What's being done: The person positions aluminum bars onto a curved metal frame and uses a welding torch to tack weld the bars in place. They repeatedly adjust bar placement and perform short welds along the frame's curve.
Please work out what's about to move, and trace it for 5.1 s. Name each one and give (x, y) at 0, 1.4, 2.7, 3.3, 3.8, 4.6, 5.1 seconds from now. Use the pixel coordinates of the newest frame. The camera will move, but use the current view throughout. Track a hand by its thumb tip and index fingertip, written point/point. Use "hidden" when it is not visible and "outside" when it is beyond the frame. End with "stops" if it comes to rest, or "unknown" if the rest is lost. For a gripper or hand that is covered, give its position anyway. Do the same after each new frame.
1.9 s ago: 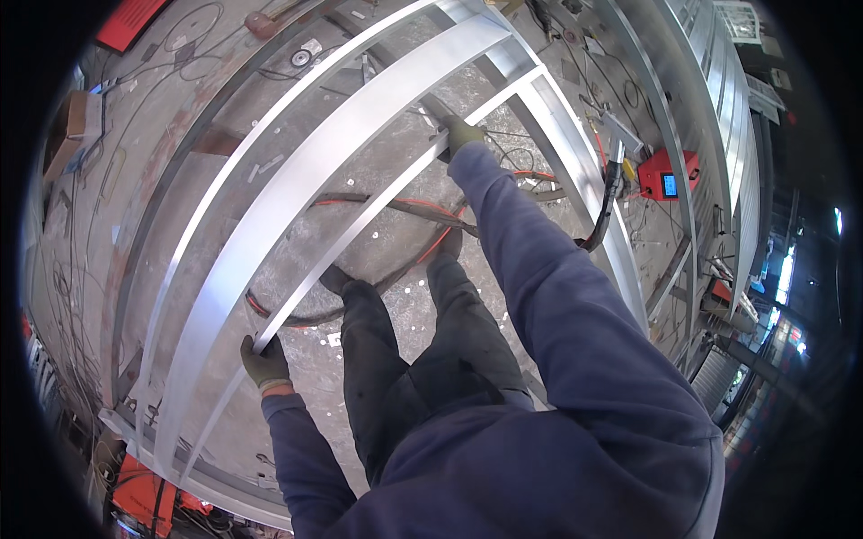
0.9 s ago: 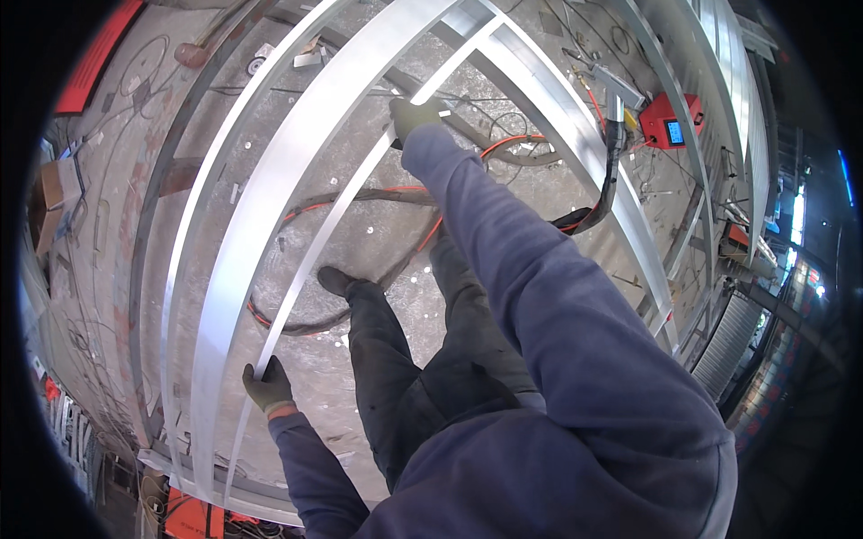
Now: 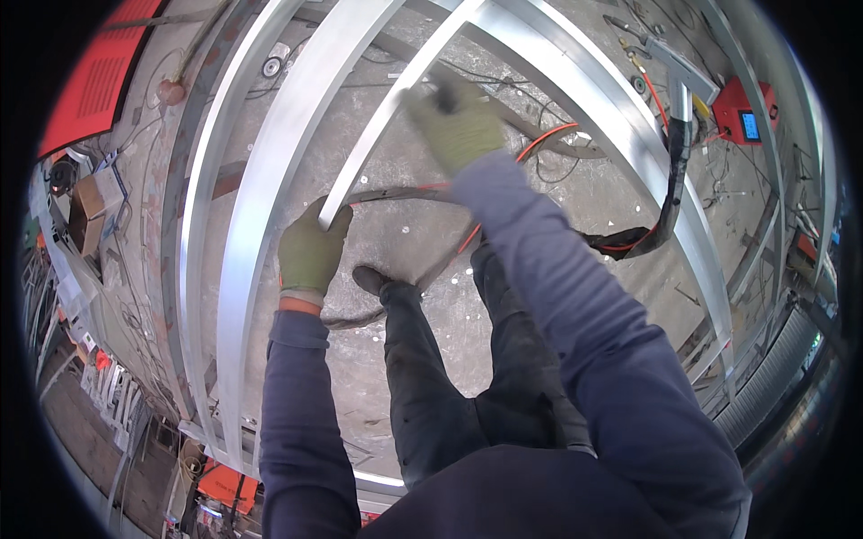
thin aluminum bar: (344, 182) (344, 198) (357, 190) (328, 202) (342, 203) (350, 199) (349, 199)
gray welding torch with cable: (680, 75) (680, 75) (680, 75) (680, 77) (677, 30) (618, 3) outside
right hand: (402, 100)/(436, 84) outside (707, 163)/(705, 159) (720, 99)/(667, 74) (740, 62)/(658, 41) (655, 12)/(608, 12) (645, 6)/(608, 12)

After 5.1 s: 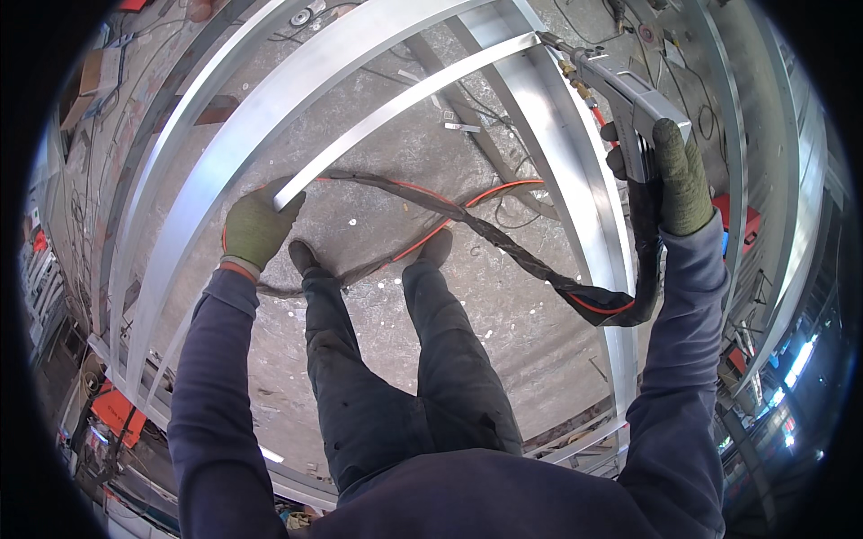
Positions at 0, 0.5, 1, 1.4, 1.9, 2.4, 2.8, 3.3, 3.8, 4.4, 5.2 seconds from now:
thin aluminum bar: (311, 172) (312, 172) (311, 170) (309, 166) (314, 153) (315, 141) (312, 143) (264, 155) stops
gray welding torch with cable: (634, 101) (635, 98) (639, 107) (635, 116) (596, 136) (571, 134) (541, 236) outside outside outside (153, 503)
left hand: (301, 197)/(289, 179) (301, 199)/(294, 183) (300, 198)/(293, 182) (301, 197)/(291, 181) (305, 188)/(296, 177) (310, 181)/(300, 174) (306, 188)/(296, 179) (329, 424)/(358, 361) (209, 515)/(222, 512) outside/(257, 531) (193, 491)/(188, 475)
right hand: (660, 119)/(623, 105) (659, 115)/(621, 115) (661, 125)/(624, 121) (656, 139)/(620, 127) (596, 151)/(586, 147) (579, 130)/(564, 129) (541, 258)/(527, 240) outside/(530, 477) outside/(304, 529) outside/(199, 535) (159, 521)/(148, 486)

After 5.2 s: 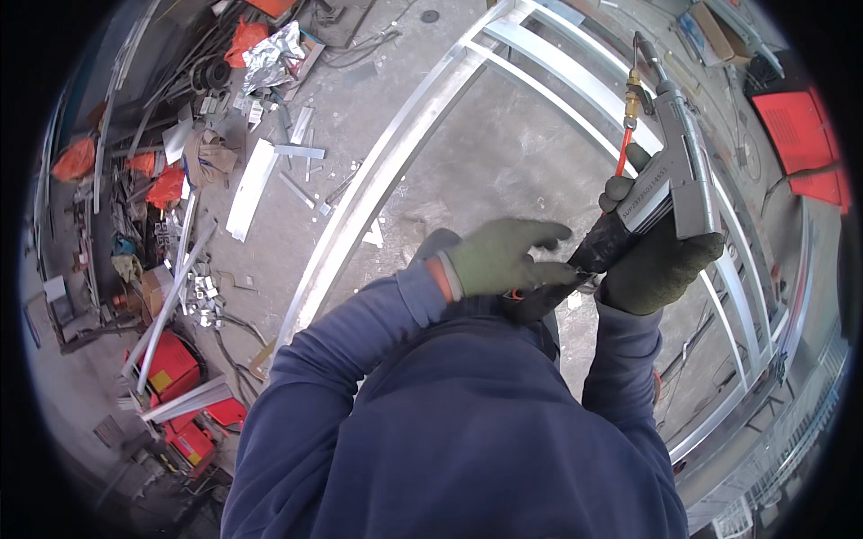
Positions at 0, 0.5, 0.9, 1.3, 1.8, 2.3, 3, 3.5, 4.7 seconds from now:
thin aluminum bar: (614, 152) (614, 152) (577, 120) (566, 116) (564, 114) (558, 106) (555, 103) (570, 117) hidden
gray welding torch with cable: (678, 168) (560, 122) (532, 121) (522, 122) (493, 105) (479, 89) (471, 85) (484, 92) (467, 168)
left hand: (569, 265)/(562, 234) (510, 100)/(517, 76) (514, 94)/(518, 75) (513, 97)/(516, 79) (509, 93)/(516, 76) (514, 93)/(521, 75) (517, 92)/(518, 76) (512, 100)/(518, 95) (509, 73)/(515, 69)
right hand: (735, 250)/(662, 151) (568, 135)/(548, 134) (526, 124)/(516, 135) (526, 123)/(504, 132) (522, 102)/(492, 115) (508, 91)/(476, 101) (489, 83)/(460, 102) (506, 88)/(484, 108) (504, 196)/(457, 167)

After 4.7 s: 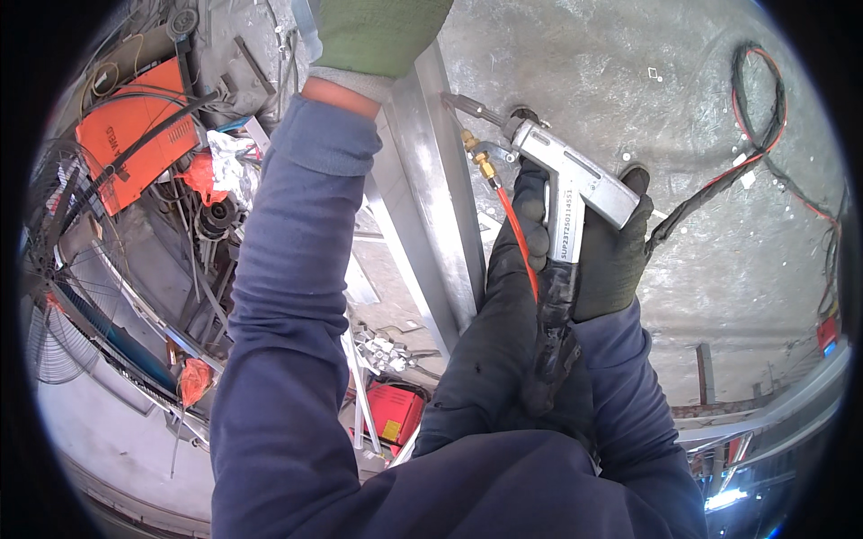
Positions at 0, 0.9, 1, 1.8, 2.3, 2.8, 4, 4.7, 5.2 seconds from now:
gray welding torch with cable: (566, 172) (713, 205) (714, 204) (614, 138) (544, 98) (538, 111) hidden hidden hidden
left hand: outside (512, 66)/(524, 57) (539, 82)/(559, 78) (480, 62)/(514, 55) (497, 159)/(536, 176) (506, 228)/(544, 260) (754, 438)/(732, 407) (744, 493)/(743, 457) (751, 486)/(747, 463)
right hand: (663, 198)/(547, 177) (773, 254)/(682, 191) (775, 256)/(683, 192) (698, 173)/(599, 136) (629, 113)/(525, 106) (618, 124)/(520, 115) unknown

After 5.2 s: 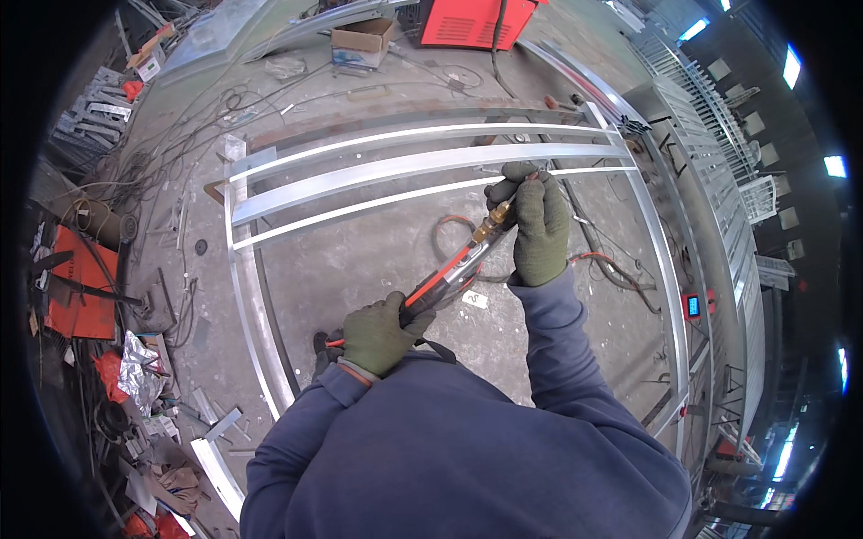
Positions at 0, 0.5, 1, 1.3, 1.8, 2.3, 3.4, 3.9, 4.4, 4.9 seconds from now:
gray welding torch with cable: (465, 261) (462, 259) (461, 259) (460, 260) (460, 253) (443, 190) (250, 133) (254, 141) stops
left hand: (432, 317)/(401, 311) (431, 317)/(400, 311) (427, 318)/(397, 315) (426, 320)/(396, 315) (425, 319)/(394, 317) (405, 285)/(392, 295) (281, 210)/(293, 218) (289, 219)/(296, 219) (288, 219)/(296, 223) (281, 220)/(296, 226)
right hand: (529, 179)/(506, 171) (515, 178)/(510, 172) (536, 162)/(526, 159) (543, 159)/(526, 163) (566, 168)/(529, 165) (454, 225)/(438, 224) (243, 144)/(248, 146) (245, 153)/(252, 155) (247, 157)/(258, 159) (250, 159)/(260, 164)

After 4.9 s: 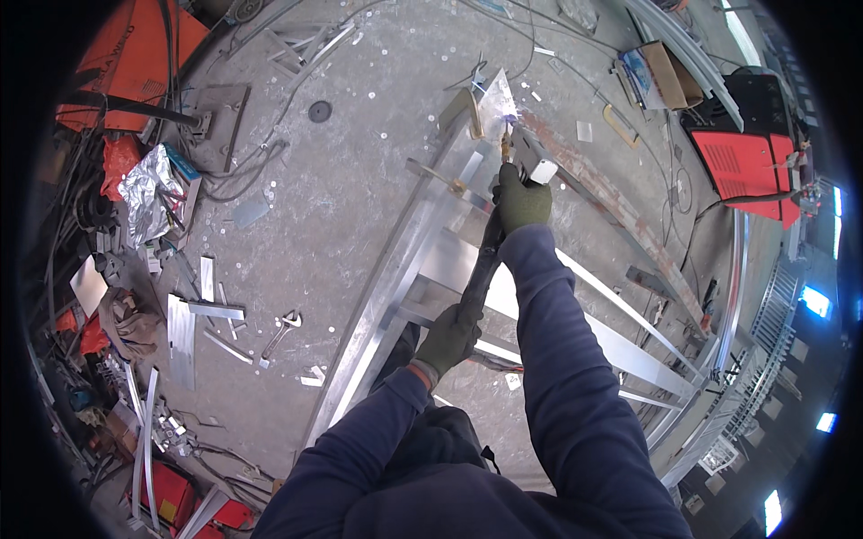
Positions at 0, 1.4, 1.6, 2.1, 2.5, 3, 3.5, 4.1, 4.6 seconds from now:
thin aluminum bar: (516, 358) (516, 358) (516, 358) (531, 373) (518, 357) stops
gray welding torch with cable: (529, 155) (563, 400) (528, 436) (475, 413) (465, 403) stops
left hand: (472, 302)/(480, 319) (473, 493)/(467, 469) (437, 449)/(438, 431) (463, 338)/(469, 319) (462, 323)/(468, 303) (466, 322)/(470, 301) (467, 324)/(468, 302) (464, 326)/(466, 302) (461, 328)/(462, 303)
right hand: (504, 166)/(504, 173) (609, 458)/(555, 395) (566, 485)/(525, 410) (510, 465)/(479, 402) (501, 450)/(471, 394) (496, 449)/(469, 397) (488, 448)/(463, 397) stops

